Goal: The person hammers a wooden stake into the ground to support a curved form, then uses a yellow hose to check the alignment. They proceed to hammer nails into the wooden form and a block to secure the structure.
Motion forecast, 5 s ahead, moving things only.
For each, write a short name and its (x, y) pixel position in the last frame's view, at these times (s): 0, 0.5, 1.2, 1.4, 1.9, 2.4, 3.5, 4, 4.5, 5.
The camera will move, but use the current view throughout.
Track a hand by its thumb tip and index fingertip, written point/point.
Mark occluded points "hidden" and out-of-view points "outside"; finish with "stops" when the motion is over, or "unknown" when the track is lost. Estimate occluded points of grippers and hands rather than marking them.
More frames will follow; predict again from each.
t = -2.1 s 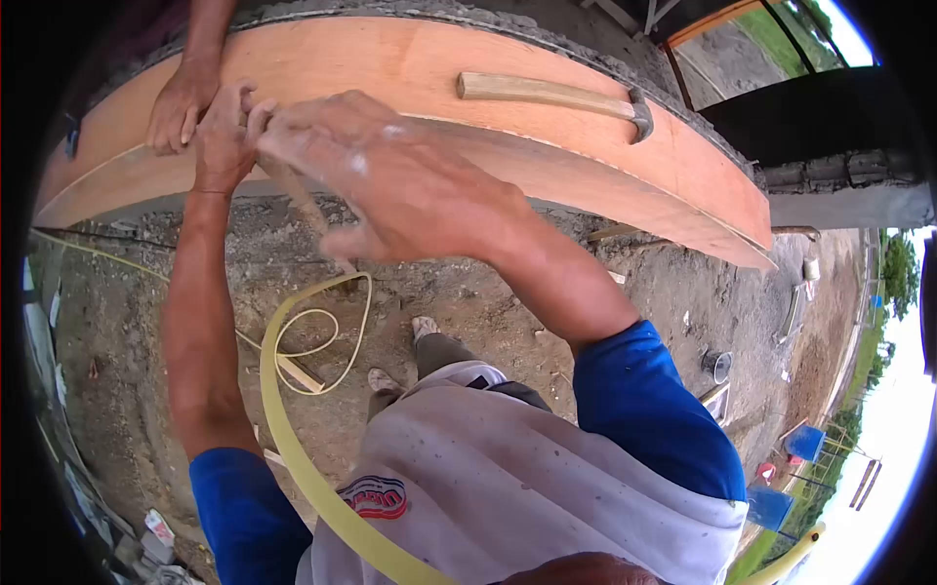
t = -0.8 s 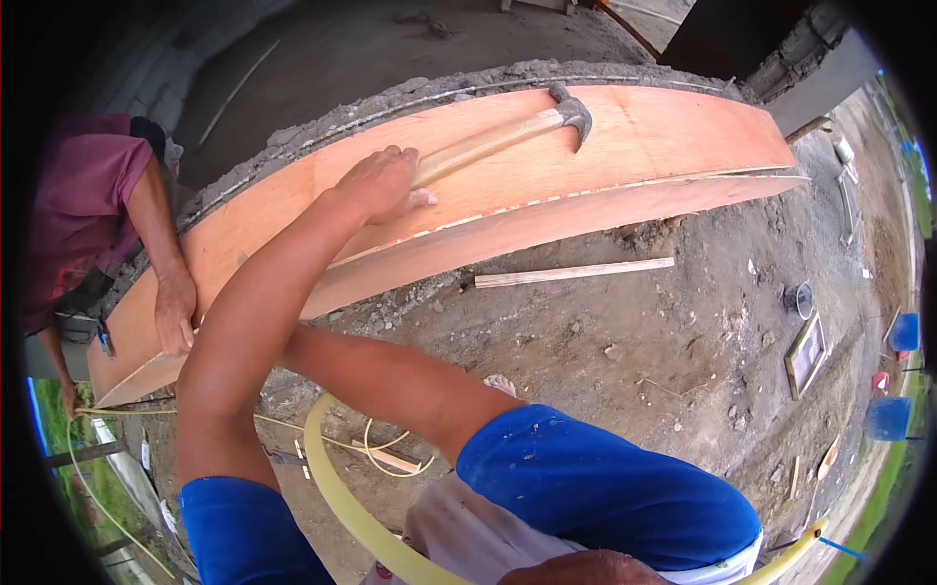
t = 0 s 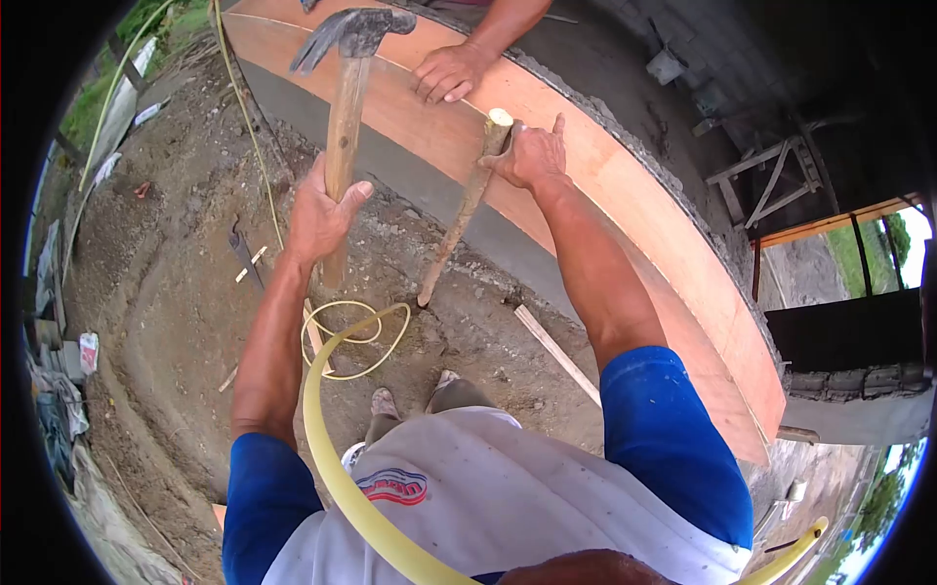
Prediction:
claw hammer with wooden handle: (346, 124) (422, 253) (439, 245) (477, 218) (449, 256) (482, 216) (574, 171) (636, 206) (631, 199) (631, 199)
yellow hose: (319, 439) (319, 439) (319, 439) (319, 439) (319, 439) (319, 439) (319, 439) (448, 429) (443, 520) (665, 584)
left hand: (370, 186)/(354, 162) (430, 273)/(421, 255) (460, 251)/(454, 256) (485, 240)/(480, 245) (469, 255)/(462, 261) (491, 234)/(485, 240) (644, 208)/(624, 181) (709, 266)/(710, 236) (725, 545)/(724, 537) (724, 556)/(722, 551)
right hand: (488, 165)/(516, 136) (481, 153)/(519, 133) (484, 147)/(501, 132) (485, 151)/(503, 136) (485, 150)/(503, 132) (484, 150)/(504, 134) (773, 501)/(829, 402) outside outside outside

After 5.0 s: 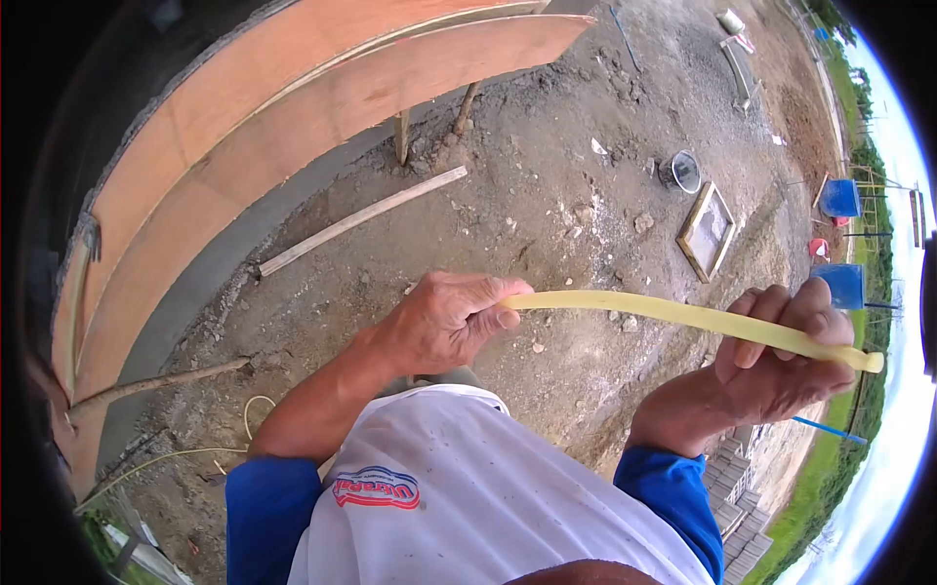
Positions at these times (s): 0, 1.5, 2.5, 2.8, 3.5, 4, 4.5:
yellow hose: (644, 306) (471, 359) (462, 264) (458, 271) (407, 285) (433, 306) (413, 162)
squared wooden stake: (363, 216) (363, 216) (473, 242) (420, 261) (543, 35) (533, 79) (472, 66)
left hand: (521, 317)/(524, 290) (419, 292)/(438, 277) (448, 234)/(453, 237) (496, 220)/(482, 221) (485, 216)/(477, 217) (509, 221)/(506, 225) (555, 57)/(529, 74)
right hand: (840, 372)/(828, 332) (516, 175)/(511, 168) (567, 219)/(559, 210) (562, 200)/(541, 189) (584, 7)/(583, 0) (531, 56)/(532, 52) (516, 42)/(515, 40)

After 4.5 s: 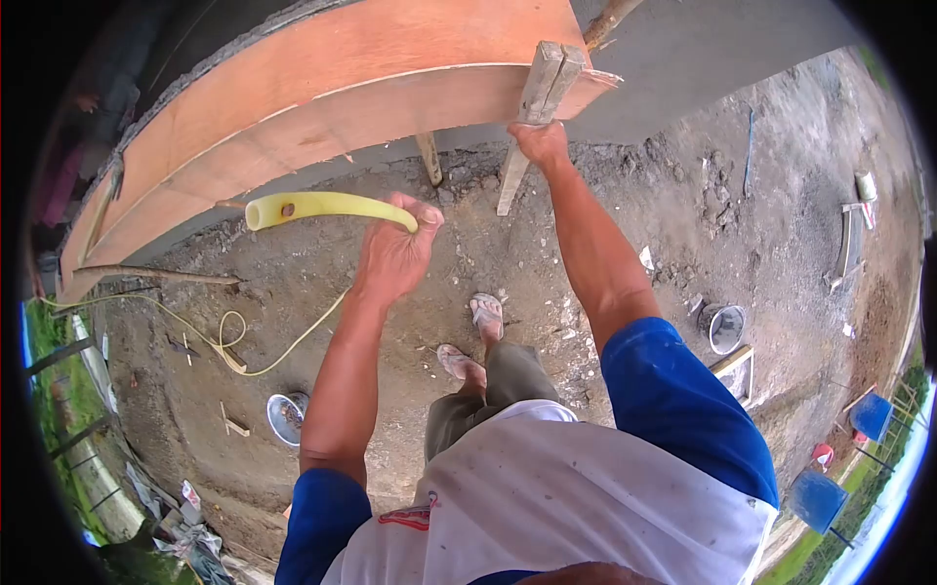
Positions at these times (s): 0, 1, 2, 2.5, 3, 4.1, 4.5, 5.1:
claw hammer with wooden handle: (100, 216) (100, 216) (102, 208) (95, 208) (275, 239) (503, 289) (492, 276) (493, 273)
yellow hose: (388, 214) (414, 188) (540, 342) stops
squared wooden stake: (533, 117) (537, 117) (480, 135) (456, 129) (430, 194) (580, 306) (602, 303) (620, 288)
long plywood side board: (322, 129) (322, 129) (322, 129) (322, 129) (205, 211) (323, 147) stops
left hand: (436, 210)/(426, 211) (388, 164)/(393, 188) (101, 212)/(97, 207) (93, 192)/(86, 194) (260, 229)/(284, 213) (549, 296)/(541, 290) (549, 272)/(543, 265) (526, 289)/(513, 271)
right hand: (512, 129)/(523, 122) (511, 123)/(528, 105) (588, 84)/(600, 86) (563, 58)/(597, 59) (547, 165)/(592, 161) (642, 349)/(662, 328) (640, 346)/(662, 326) (643, 294)/(669, 284)

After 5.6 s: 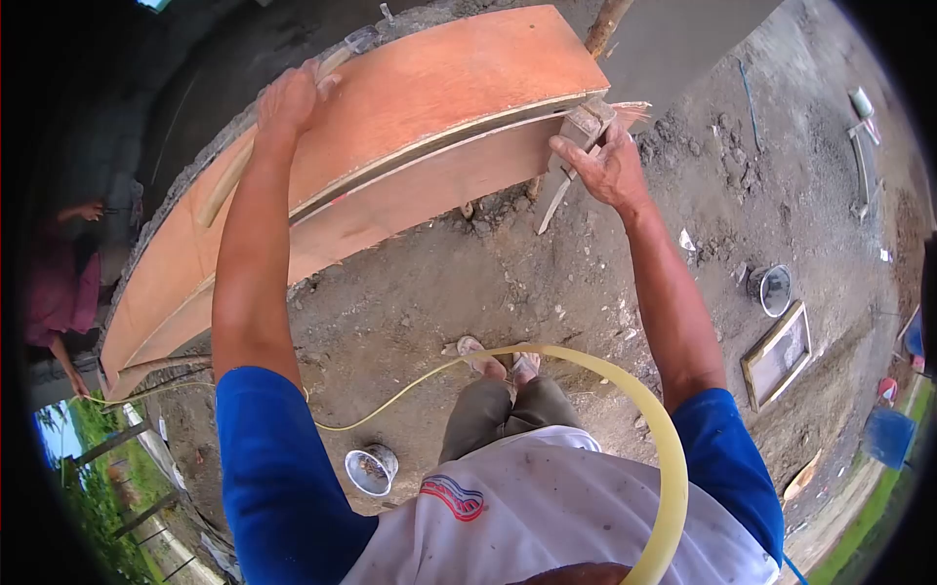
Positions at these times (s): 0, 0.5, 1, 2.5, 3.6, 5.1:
claw hammer with wooden handle: (278, 114) (367, 70) stops
yellow hose: (600, 366) (600, 366) (600, 366) (416, 271) (528, 114) (512, 155)
squared wooden stake: (574, 154) (544, 122) (558, 101) (560, 148) (550, 128) (547, 131)
long plywood side board: (373, 212) (321, 210) (344, 188) (448, 163) stops
left hand: (331, 72)/(311, 65) (455, 182)/(448, 122) (449, 131)/(448, 88) (470, 329)/(462, 314) (525, 118)/(520, 109) (525, 106)/(517, 120)
right hand: (555, 139)/(575, 113) (530, 123)/(555, 80) (565, 122)/(549, 69) (565, 127)/(560, 95) (557, 131)/(535, 79) (571, 131)/(519, 94)

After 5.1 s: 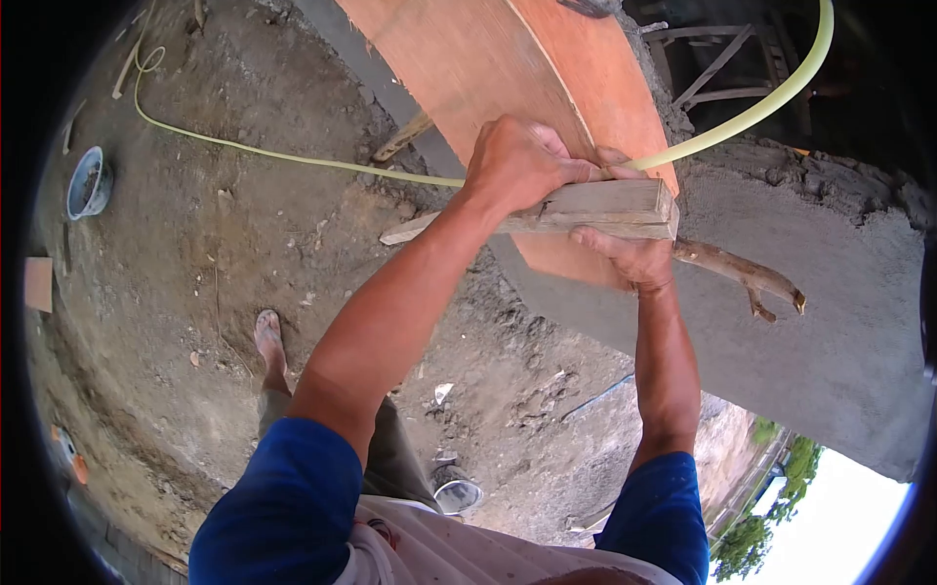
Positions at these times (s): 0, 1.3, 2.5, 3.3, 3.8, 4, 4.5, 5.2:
yellow hose: (468, 183) (484, 185) (495, 178) stops
squared wooden stake: (564, 208) (549, 204) (539, 210) (536, 206) (545, 204) stops
left hand: (587, 174)/(559, 167) (524, 221)/(532, 183) (516, 210)/(534, 172) (529, 200)/(529, 174) (544, 216)/(532, 184) (543, 216)/(532, 186) (546, 212)/(543, 169) (544, 212)/(542, 169)
right hand: (576, 239)/(604, 163) (604, 218)/(715, 167) (639, 152)/(644, 155) stops

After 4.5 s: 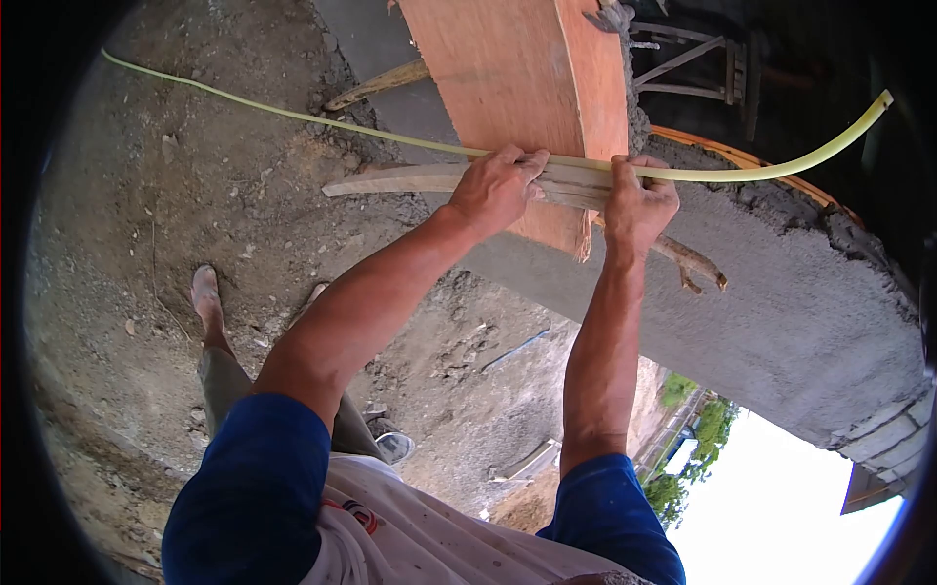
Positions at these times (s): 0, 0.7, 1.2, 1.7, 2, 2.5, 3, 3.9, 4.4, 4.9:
long plywood side board: (495, 80) (495, 80) (495, 80) (495, 80) (495, 80) (495, 80) (495, 80) (508, 92) stops
left hand: (536, 189)/(539, 153) (533, 188)/(536, 152) (532, 188)/(534, 153) (532, 187)/(534, 154) (532, 186)/(534, 153) (532, 185)/(534, 152) (532, 187)/(532, 153) (525, 185)/(563, 155) stops
right hand: (622, 160)/(625, 164) (623, 161)/(624, 162) (622, 161)/(624, 162) (621, 159)/(624, 162) (621, 160)/(624, 162) (623, 159)/(624, 161) (572, 274)/(575, 270) (532, 208)/(495, 206) stops

